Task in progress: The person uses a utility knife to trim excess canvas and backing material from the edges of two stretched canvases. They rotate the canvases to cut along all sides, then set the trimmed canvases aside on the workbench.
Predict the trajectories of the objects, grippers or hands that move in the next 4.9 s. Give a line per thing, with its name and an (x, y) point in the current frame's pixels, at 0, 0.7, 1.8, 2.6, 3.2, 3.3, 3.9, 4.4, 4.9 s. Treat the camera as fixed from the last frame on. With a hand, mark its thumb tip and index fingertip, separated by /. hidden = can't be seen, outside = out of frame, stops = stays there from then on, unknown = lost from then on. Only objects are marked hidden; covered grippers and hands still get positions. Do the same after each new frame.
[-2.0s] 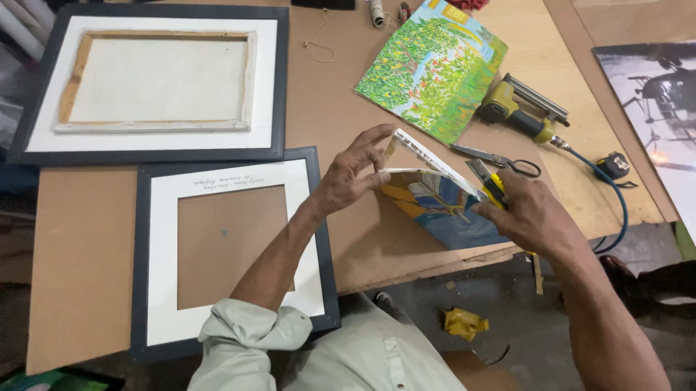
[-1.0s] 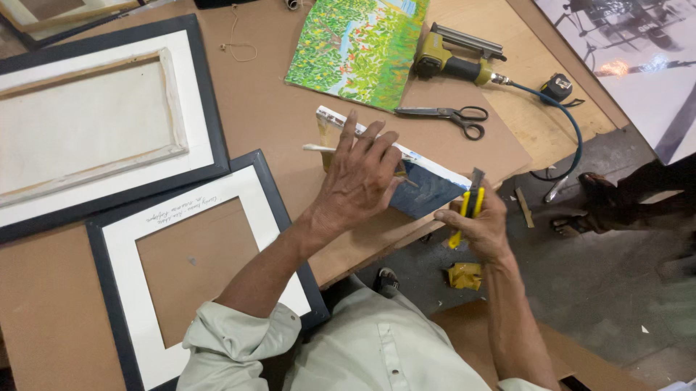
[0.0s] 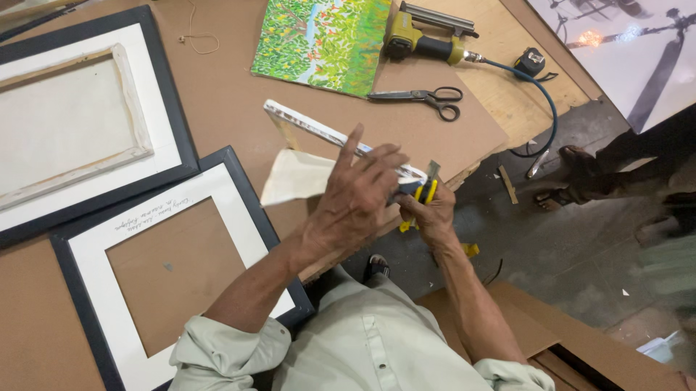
yellow utility knife: (424, 193) (421, 187) (406, 170) (472, 238) (410, 183) (400, 184) (391, 183) (421, 209) (386, 176)
sailboat painting canvas: (321, 179) (293, 160) (295, 154) (286, 151) (301, 153) (304, 153) (306, 153) (305, 166) (301, 156)
small wooden stretcher frame: (337, 147) (301, 134) (305, 133) (297, 118) (306, 125) (311, 129) (315, 131) (315, 143) (306, 132)
left hand: (400, 203)/(394, 182) (361, 172)/(367, 162) (368, 170)/(372, 147) (362, 154)/(365, 145) (371, 163)/(375, 157) (374, 166)/(377, 152) (368, 167)/(378, 150) (367, 168)/(375, 147) (370, 171)/(372, 163)
right hand: (397, 195)/(405, 186) (410, 189)/(407, 172) (416, 189)/(410, 164) (463, 226)/(461, 220) (402, 189)/(411, 159) (395, 191)/(403, 161) (388, 190)/(395, 168) (405, 195)/(409, 175) (371, 180)/(380, 173)

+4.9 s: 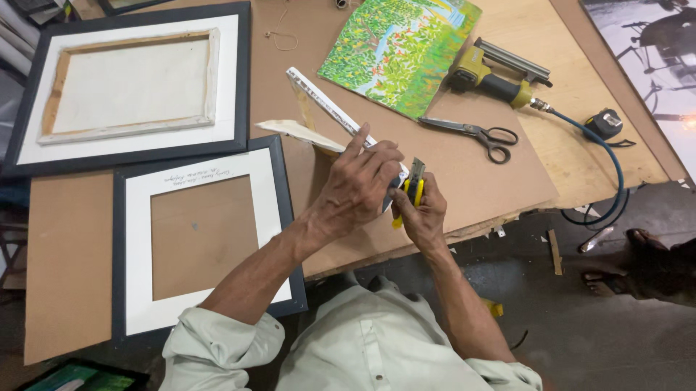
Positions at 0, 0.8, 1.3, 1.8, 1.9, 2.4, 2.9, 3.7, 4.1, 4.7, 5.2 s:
yellow utility knife: (411, 190) (407, 202) (447, 213) (419, 192) (422, 191) (415, 190) (413, 193) (414, 197) (409, 146) (385, 131) (400, 123)
sailboat painting canvas: (328, 150) (309, 165) (326, 141) (328, 144) (327, 145) (333, 146) (331, 151) (374, 193) (370, 188) (368, 184) (383, 197)
small wooden stretcher frame: (339, 128) (333, 142) (342, 119) (349, 124) (350, 126) (355, 125) (355, 125) (350, 122) (382, 153) (358, 147) (374, 158)
left hand: (391, 178)/(395, 170) (391, 196)/(395, 192) (391, 177)/(398, 168) (386, 171)/(394, 165) (385, 170)/(395, 164) (391, 174)/(396, 168) (387, 179)/(400, 163) (391, 163)/(398, 143) (335, 128)/(331, 97) (334, 167)/(325, 134) (335, 205)/(338, 190)
right hand: (394, 191)/(406, 186) (391, 202)/(397, 190) (447, 212)/(446, 195) (414, 201)/(426, 174) (414, 200)/(429, 173) (413, 194)/(419, 172) (410, 201)/(416, 181) (391, 205)/(401, 191) (385, 167)/(404, 166) (356, 140)/(375, 147) (375, 133)/(398, 137)

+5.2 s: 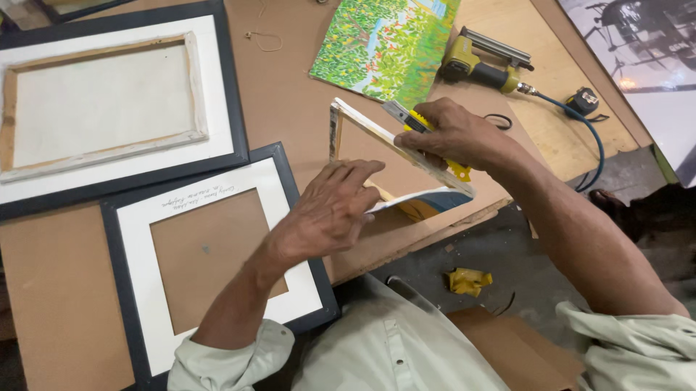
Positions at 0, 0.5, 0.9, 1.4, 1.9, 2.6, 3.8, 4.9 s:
yellow utility knife: (422, 127) (415, 130) (511, 124) (487, 156) (376, 107) (362, 107) (421, 123) (431, 117)
sailboat painting canvas: (415, 203) (370, 244) (367, 254) (393, 206) (392, 179) (383, 172) (391, 171) (411, 246)
small wooden stretcher frame: (397, 163) (394, 166) (397, 166) (420, 140) (405, 134) (411, 141) (393, 122) (414, 151)
left hand: (367, 215)/(370, 200) (447, 234)/(448, 225) (459, 206)/(456, 195) (374, 114)/(371, 105) (356, 114)/(359, 116) (354, 113)/(356, 114) (364, 127)/(347, 92) (389, 226)/(373, 225)
right hand: (398, 138)/(418, 140) (397, 141)/(417, 135) (492, 116)/(489, 116) (464, 177)/(486, 170) (384, 125)/(377, 93) (377, 122)/(372, 109) (407, 135)/(424, 120) (408, 126)/(423, 123)

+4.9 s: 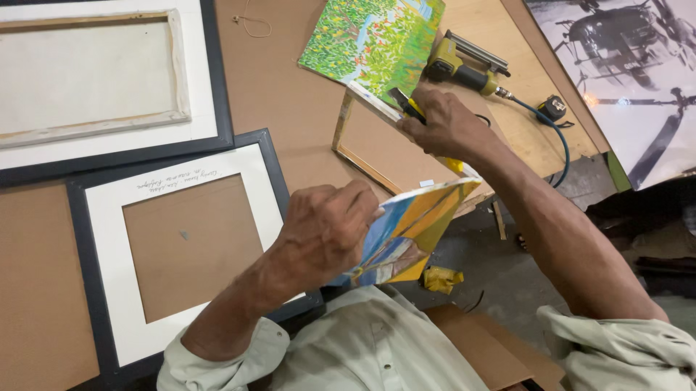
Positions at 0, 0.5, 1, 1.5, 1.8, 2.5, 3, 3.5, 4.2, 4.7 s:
yellow utility knife: (418, 114) (410, 118) (414, 122) (436, 125) (535, 141) (486, 202) (480, 200) (460, 206) (488, 192) (524, 210)
sailboat painting canvas: (400, 237) (414, 253) (497, 226) (494, 262) (461, 252) (434, 263) (429, 258) (418, 256) (425, 273) (292, 146)
small wooden stretcher frame: (400, 147) (392, 149) (396, 152) (408, 151) (399, 150) (404, 147) (401, 144) (400, 139) (412, 150) (445, 136)
left hand: (378, 217)/(364, 215) (354, 239)/(343, 236) (466, 210)/(439, 186) (452, 205)/(445, 202) (438, 197)/(434, 193) (434, 187)/(445, 169) (429, 191)/(443, 168) (419, 194)/(433, 175) (417, 208)/(407, 200) (265, 95)/(259, 93)
right hand: (396, 121)/(409, 119) (393, 124)/(411, 124) (398, 128)/(415, 131) (413, 115)/(419, 128) (540, 131)/(527, 132) (486, 216)/(490, 207) (482, 215)/(493, 215) (454, 216)/(457, 207) (465, 186)/(472, 177) (520, 183)/(514, 185)

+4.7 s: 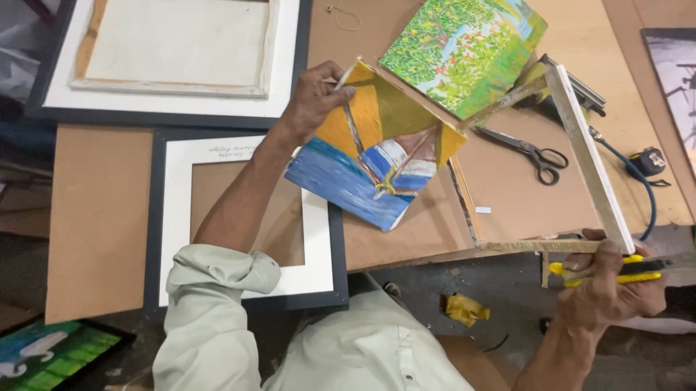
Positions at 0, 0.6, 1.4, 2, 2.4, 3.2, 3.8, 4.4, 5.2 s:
yellow utility knife: (609, 270) (564, 307) (542, 310) (528, 283) (485, 247) (282, 200) (39, 284) outside outside
sailboat painting canvas: (372, 147) (347, 43) outside (445, 28) (405, 52) stops
small wooden stretcher frame: (533, 168) (502, 216) (492, 220) (473, 191) (412, 167) (134, 254) (7, 368) outside outside
left hand: (354, 91)/(348, 88) outside outside (426, 81)/(414, 63) (347, 250)/(335, 222) outside/(164, 367) outside/(49, 293) (62, 379)/outside outside
right hand: (612, 240)/(603, 239) (577, 285)/(562, 288) (560, 293)/(551, 289) (543, 270)/(532, 272) (509, 201)/(490, 209) (247, 201)/(258, 202) (42, 297)/(34, 292) outside outside

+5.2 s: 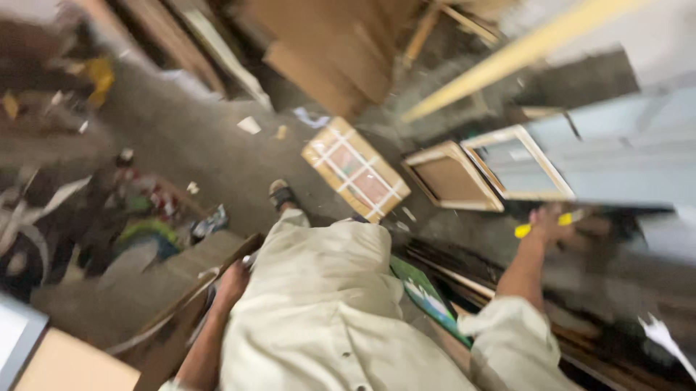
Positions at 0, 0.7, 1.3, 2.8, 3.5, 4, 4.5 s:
yellow utility knife: (546, 224) (313, 268) (70, 313) outside outside outside hidden
left hand: (253, 260)/(251, 253) (266, 301)/(236, 278) outside outside outside outside outside
right hand: (578, 188)/(565, 174) (274, 219)/(279, 217) (58, 324)/(57, 318) outside outside outside unknown

